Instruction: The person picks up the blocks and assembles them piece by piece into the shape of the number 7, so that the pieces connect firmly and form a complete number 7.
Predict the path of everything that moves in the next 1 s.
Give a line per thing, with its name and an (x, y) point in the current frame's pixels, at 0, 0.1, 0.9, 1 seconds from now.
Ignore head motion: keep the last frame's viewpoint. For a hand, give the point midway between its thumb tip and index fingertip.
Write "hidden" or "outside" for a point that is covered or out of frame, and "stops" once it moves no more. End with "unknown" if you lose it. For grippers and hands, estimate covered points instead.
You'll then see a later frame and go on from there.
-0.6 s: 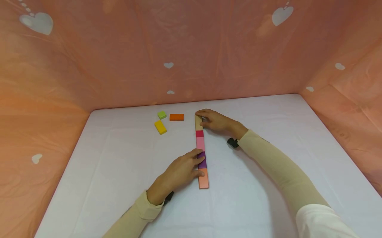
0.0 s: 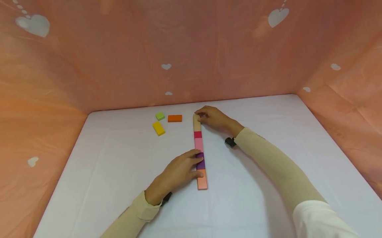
left hand: (200, 168) (200, 168) (188, 144) (182, 136)

